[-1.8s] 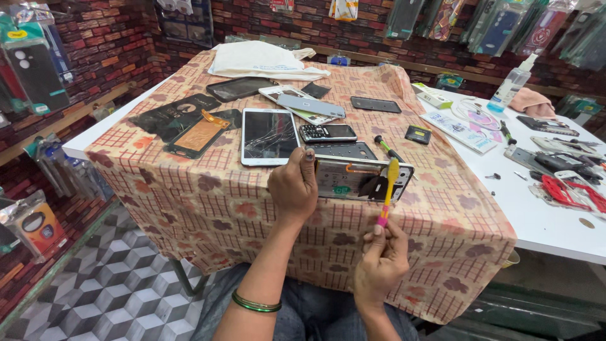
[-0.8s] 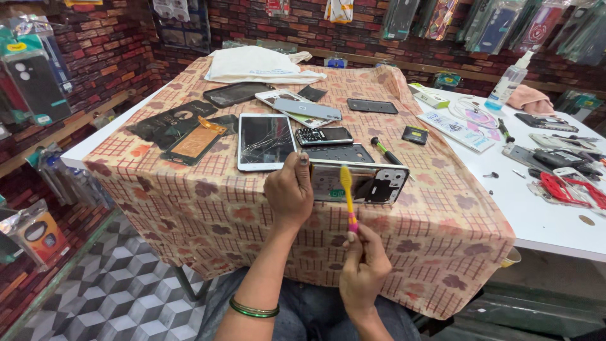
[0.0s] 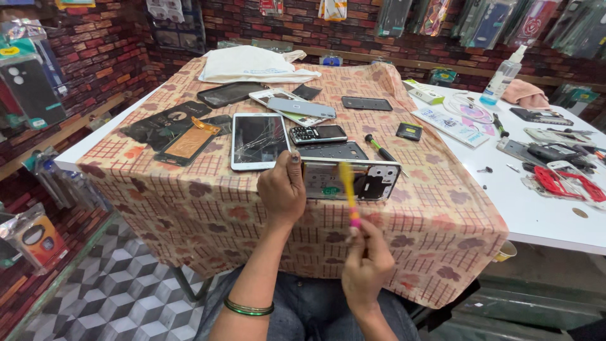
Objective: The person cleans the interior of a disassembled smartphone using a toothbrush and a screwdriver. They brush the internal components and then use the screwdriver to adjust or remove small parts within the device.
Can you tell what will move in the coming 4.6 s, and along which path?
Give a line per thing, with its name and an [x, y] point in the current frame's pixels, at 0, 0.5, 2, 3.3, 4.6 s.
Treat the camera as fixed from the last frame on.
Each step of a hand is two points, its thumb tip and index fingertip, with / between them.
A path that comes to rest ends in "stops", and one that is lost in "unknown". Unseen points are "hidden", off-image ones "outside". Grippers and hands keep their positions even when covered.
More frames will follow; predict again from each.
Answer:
yellow and pink toothbrush: [352, 205] [378, 207] [392, 213] [365, 205] [355, 205]
right hand: [358, 229]/[359, 221] [369, 232]/[371, 224] [384, 241]/[395, 222] [365, 231]/[371, 212] [352, 231]/[359, 210]

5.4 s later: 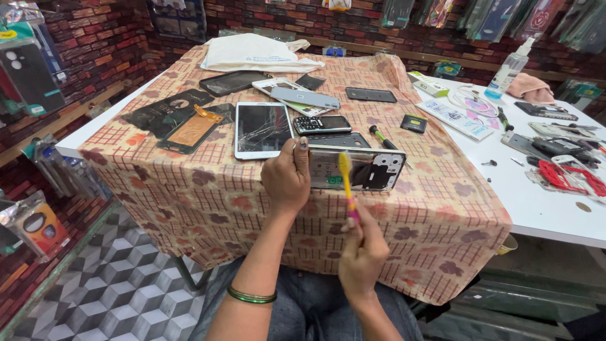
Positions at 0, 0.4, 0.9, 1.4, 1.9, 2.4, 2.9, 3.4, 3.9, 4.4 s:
yellow and pink toothbrush: [350, 198] [363, 196] [381, 193] [379, 194] [380, 194] [387, 196] [366, 212] [372, 183] [385, 171] [383, 171]
left hand: [303, 140]/[302, 155] [303, 140]/[305, 154] [303, 140]/[304, 151] [304, 140]/[305, 150] [304, 139]/[304, 149] [303, 140]/[304, 154] [306, 138]/[304, 150] [307, 140]/[306, 151] [302, 140]/[306, 147] [301, 143]/[305, 141]
right hand: [355, 219]/[355, 203] [361, 218]/[366, 206] [371, 217]/[386, 196] [368, 213]/[386, 191] [367, 215]/[384, 193] [372, 219]/[391, 196] [358, 232]/[371, 216] [386, 204]/[386, 192] [407, 189]/[402, 176] [411, 187]/[403, 174]

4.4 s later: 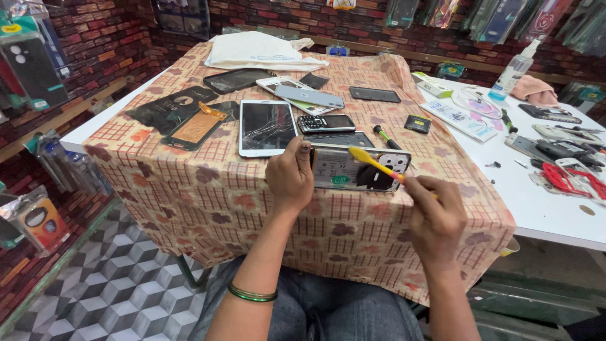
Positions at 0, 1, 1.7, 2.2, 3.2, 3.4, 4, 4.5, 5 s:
yellow and pink toothbrush: [388, 171] [395, 177] [421, 203] [410, 199] [405, 208] [394, 225] [412, 211] [415, 199] [393, 197]
left hand: [305, 142]/[309, 140] [341, 159]/[312, 147] [338, 153]/[312, 146] [337, 152]/[312, 146] [337, 153]/[314, 145] [337, 153]/[314, 147] [338, 153]/[313, 146] [338, 153]/[313, 148] [329, 150]/[315, 145]
right hand: [416, 188]/[408, 175] [413, 195]/[412, 185] [423, 225]/[428, 215] [411, 224]/[417, 211] [407, 232]/[413, 219] [394, 248]/[401, 235] [433, 230]/[428, 216] [438, 213]/[432, 200] [419, 206]/[411, 197]

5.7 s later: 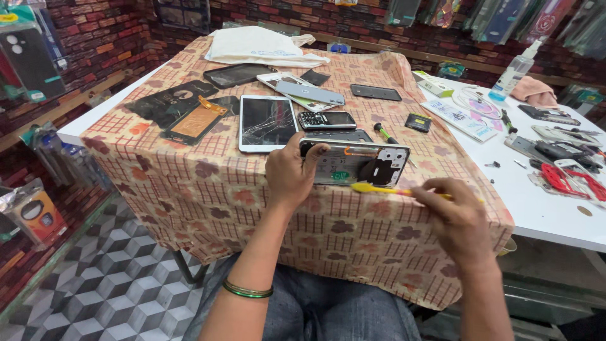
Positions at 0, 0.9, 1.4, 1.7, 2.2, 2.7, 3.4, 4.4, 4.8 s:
yellow and pink toothbrush: [398, 191] [422, 189] [387, 197] [404, 200] [387, 199] [377, 197] [376, 215] [408, 205] [410, 200]
left hand: [328, 144]/[315, 141] [338, 148]/[312, 144] stops
right hand: [421, 201]/[412, 187] [438, 206]/[435, 193] [403, 225]/[398, 205] [405, 224]/[408, 209] [392, 224]/[394, 207] [383, 226]/[384, 203] [379, 238]/[381, 214] [406, 234]/[413, 206] [408, 228]/[415, 206]

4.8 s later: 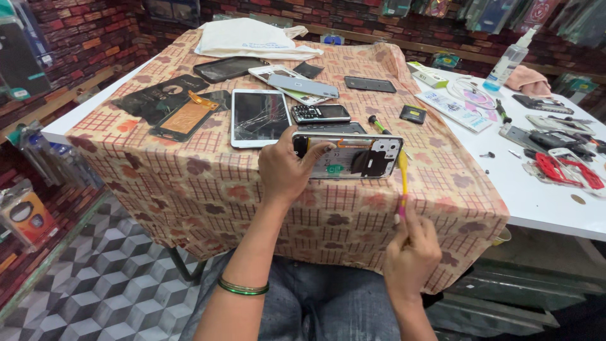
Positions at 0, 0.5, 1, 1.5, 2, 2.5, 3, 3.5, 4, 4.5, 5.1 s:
yellow and pink toothbrush: [404, 193] [405, 186] [396, 187] [395, 182] [379, 183] [363, 181] [352, 177] [335, 179] [325, 180] [318, 181] [330, 179]
left hand: [333, 145]/[307, 137] [333, 146]/[307, 137] [338, 149]/[311, 137] [342, 158]/[310, 134] [343, 165]/[310, 134] [341, 166]/[306, 132] [337, 165]/[309, 137] [328, 165]/[313, 142] [323, 165]/[313, 143] [316, 163]/[309, 152] [317, 164]/[311, 132]
right hand: [403, 220]/[410, 199] [400, 214]/[409, 189] [388, 209]/[401, 188] [390, 205]/[396, 180] [376, 207]/[384, 183] [361, 204]/[368, 181] [349, 200]/[357, 176] [336, 200]/[343, 181] [331, 202]/[334, 184] [331, 203]/[331, 188] [336, 199]/[337, 177]

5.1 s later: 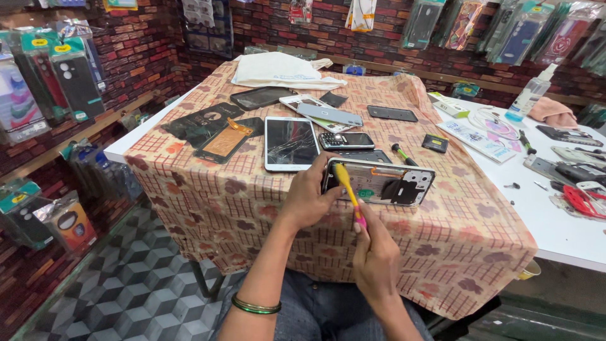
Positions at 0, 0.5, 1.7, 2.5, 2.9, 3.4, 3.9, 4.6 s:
yellow and pink toothbrush: [355, 205] [362, 192] [385, 205] [357, 214] [413, 199] [380, 191] [363, 217] [358, 219]
right hand: [361, 224]/[362, 203] [380, 219]/[368, 189] [389, 231]/[394, 209] [373, 234]/[372, 210] [395, 200]/[412, 185] [385, 176]/[380, 163] [375, 177]/[380, 171] [374, 179]/[377, 174]

